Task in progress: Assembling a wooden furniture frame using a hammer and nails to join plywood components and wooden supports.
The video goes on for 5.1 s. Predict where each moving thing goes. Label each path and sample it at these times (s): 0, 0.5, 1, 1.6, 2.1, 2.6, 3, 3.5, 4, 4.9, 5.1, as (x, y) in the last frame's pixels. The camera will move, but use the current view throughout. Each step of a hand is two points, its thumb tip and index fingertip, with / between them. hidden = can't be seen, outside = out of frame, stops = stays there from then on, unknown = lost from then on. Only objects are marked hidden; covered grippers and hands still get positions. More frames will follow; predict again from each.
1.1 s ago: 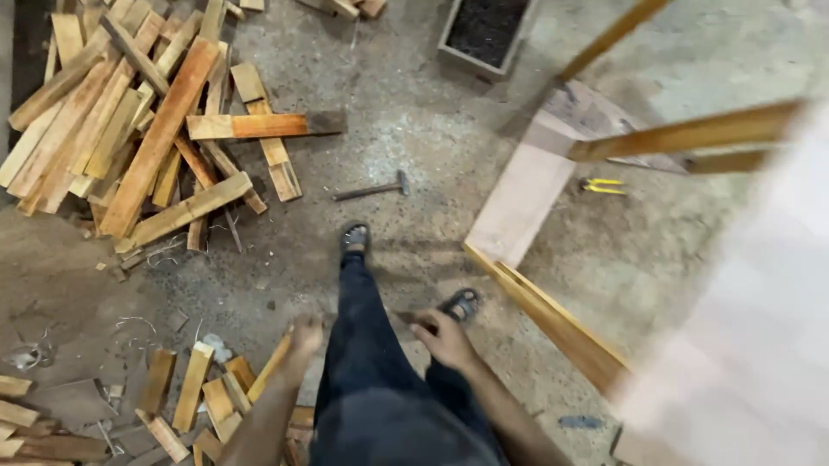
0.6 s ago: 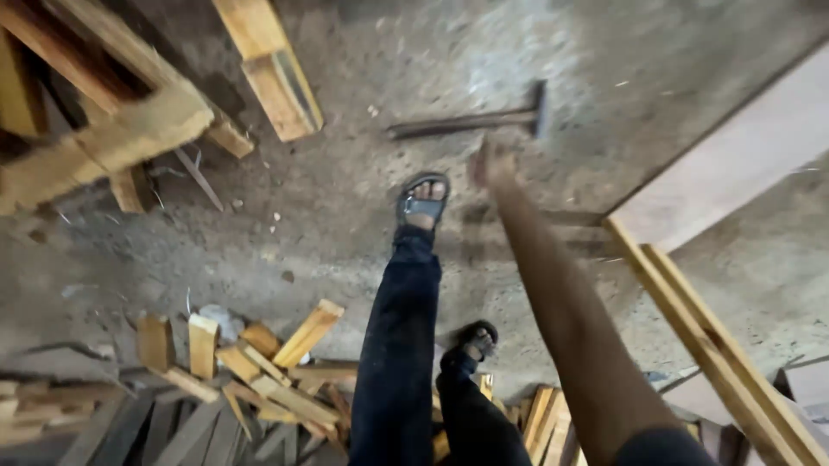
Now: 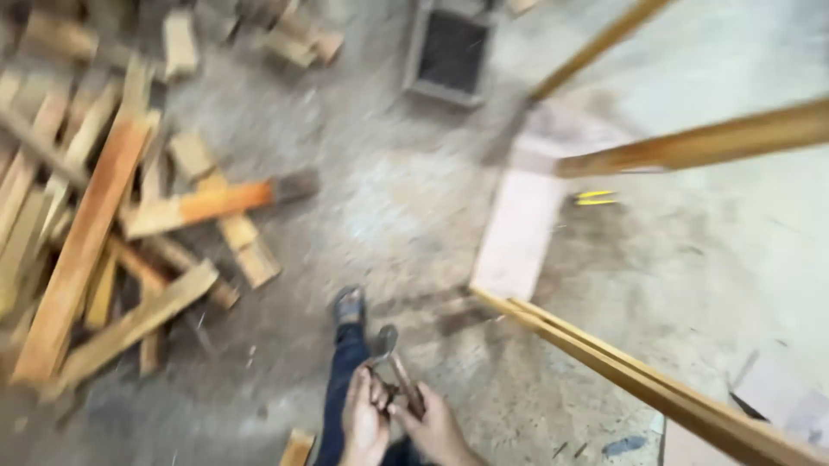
hammer with dark wooden handle: (400, 371) outside outside outside outside outside outside outside outside outside outside
pinkish plywood panel: (711, 227) (711, 227) (711, 227) (711, 227) (711, 227) (711, 227) (752, 229) (762, 231) (813, 234) outside outside
left hand: (360, 376)/(371, 372) outside outside outside outside outside outside/(773, 353) (815, 371)/(776, 345) outside/(797, 362) (809, 379)/(788, 362) outside/(817, 365)
right hand: (397, 406)/(402, 393) outside outside outside outside outside outside outside outside outside outside

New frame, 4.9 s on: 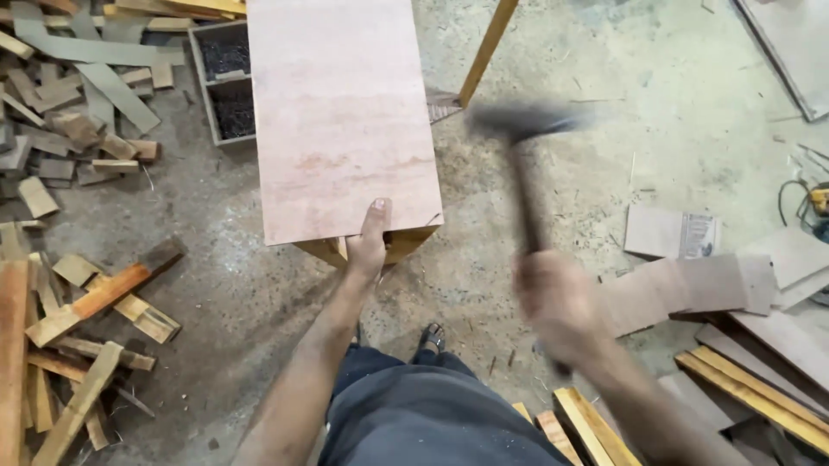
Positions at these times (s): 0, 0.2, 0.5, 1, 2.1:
hammer with dark wooden handle: (531, 217) (496, 280) (491, 281) (495, 279) (483, 262)
pinkish plywood panel: (342, 116) (352, 108) (353, 109) (362, 112) (362, 112)
left hand: (381, 203)/(384, 197) (384, 202)/(381, 192) (383, 202)/(386, 195) (390, 222)/(394, 222) (421, 223)/(425, 216)
right hand: (547, 268)/(528, 298) (511, 286)/(499, 305) (506, 291)/(506, 315) (481, 294)/(480, 310) (484, 282)/(472, 297)

